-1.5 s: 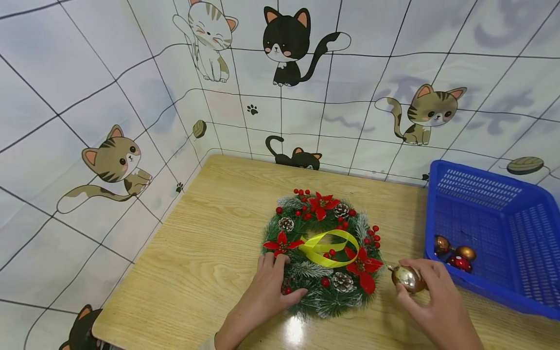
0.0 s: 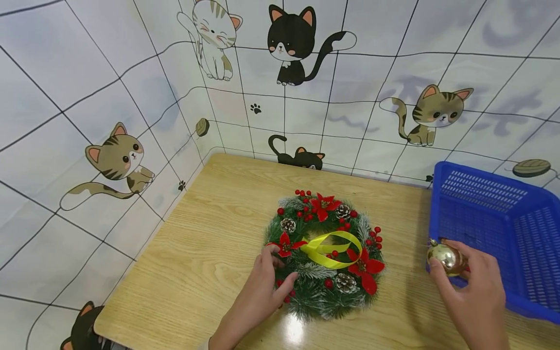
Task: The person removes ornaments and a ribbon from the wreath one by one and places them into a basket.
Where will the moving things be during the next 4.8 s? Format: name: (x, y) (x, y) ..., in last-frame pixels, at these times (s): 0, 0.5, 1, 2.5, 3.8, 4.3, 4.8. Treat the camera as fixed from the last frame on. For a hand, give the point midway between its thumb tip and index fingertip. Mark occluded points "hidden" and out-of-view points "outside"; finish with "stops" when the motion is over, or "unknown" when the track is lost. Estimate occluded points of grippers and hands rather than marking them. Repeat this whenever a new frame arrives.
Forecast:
large shiny gold ball ornament: (445, 259) (454, 258) (459, 258) (469, 261) (479, 263) stops
right hand: (444, 254) (455, 252) (461, 252) (470, 254) (483, 256) (487, 259) (492, 262)

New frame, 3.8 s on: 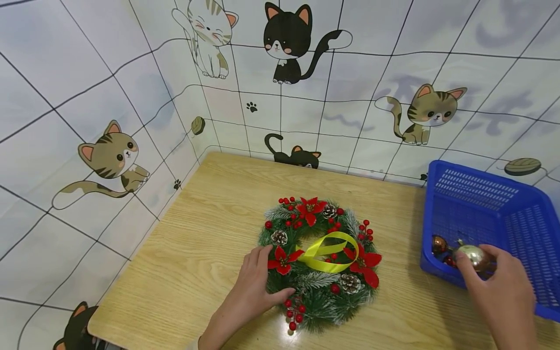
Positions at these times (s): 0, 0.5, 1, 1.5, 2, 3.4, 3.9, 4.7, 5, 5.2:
large shiny gold ball ornament: (473, 260) (473, 260) (474, 261) (471, 263) (474, 264) hidden (508, 280) stops
right hand: (476, 253) (480, 256) (485, 258) (483, 261) (485, 263) (479, 249) (463, 248) (432, 245) (427, 243) (424, 242)

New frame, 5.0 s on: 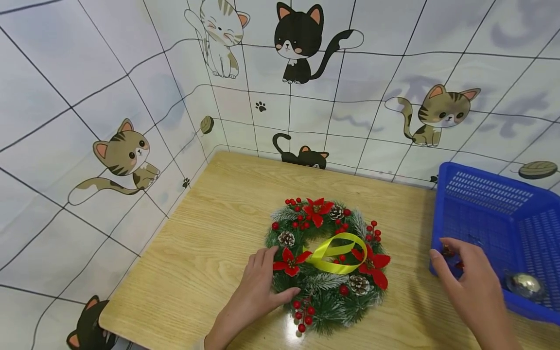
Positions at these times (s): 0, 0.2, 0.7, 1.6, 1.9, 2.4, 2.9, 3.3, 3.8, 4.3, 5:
right hand: (438, 246) (435, 245) (432, 242) (410, 243) (404, 243) (396, 242) (386, 245) (381, 246) (375, 250) (370, 253) (366, 255)

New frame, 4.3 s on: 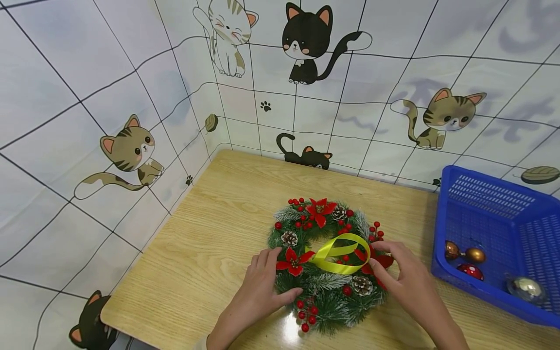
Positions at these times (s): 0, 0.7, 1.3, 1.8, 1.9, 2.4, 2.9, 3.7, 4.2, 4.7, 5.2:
yellow satin ribbon: (339, 254) (339, 254) (339, 253) (339, 251) (339, 250) (339, 246) (341, 245) (346, 243) (351, 240) (357, 239) (362, 236)
right hand: (373, 254) (369, 255) (367, 257) (369, 256) (368, 257) (368, 258) (370, 259) (383, 256) (392, 253) (403, 250) (417, 249)

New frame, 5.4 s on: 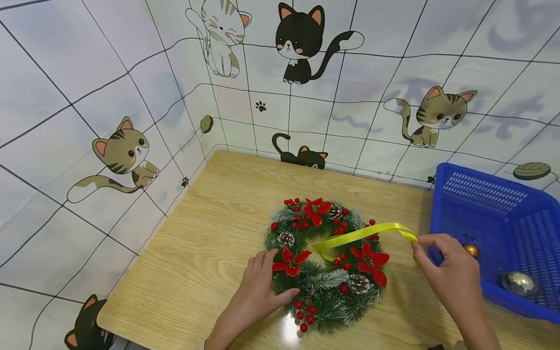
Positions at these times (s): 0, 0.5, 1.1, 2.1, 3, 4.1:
yellow satin ribbon: (361, 233) (370, 234) (374, 233) (390, 230) (408, 229) (433, 231)
right hand: (418, 245) (428, 243) (435, 242) (456, 240) (486, 241) (515, 247)

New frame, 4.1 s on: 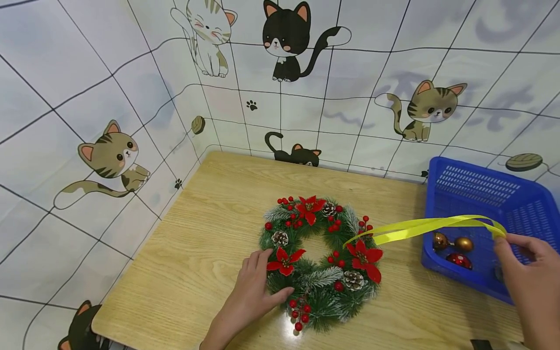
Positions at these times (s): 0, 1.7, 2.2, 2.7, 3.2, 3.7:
yellow satin ribbon: (427, 226) hidden hidden (489, 254) (474, 250) (474, 250)

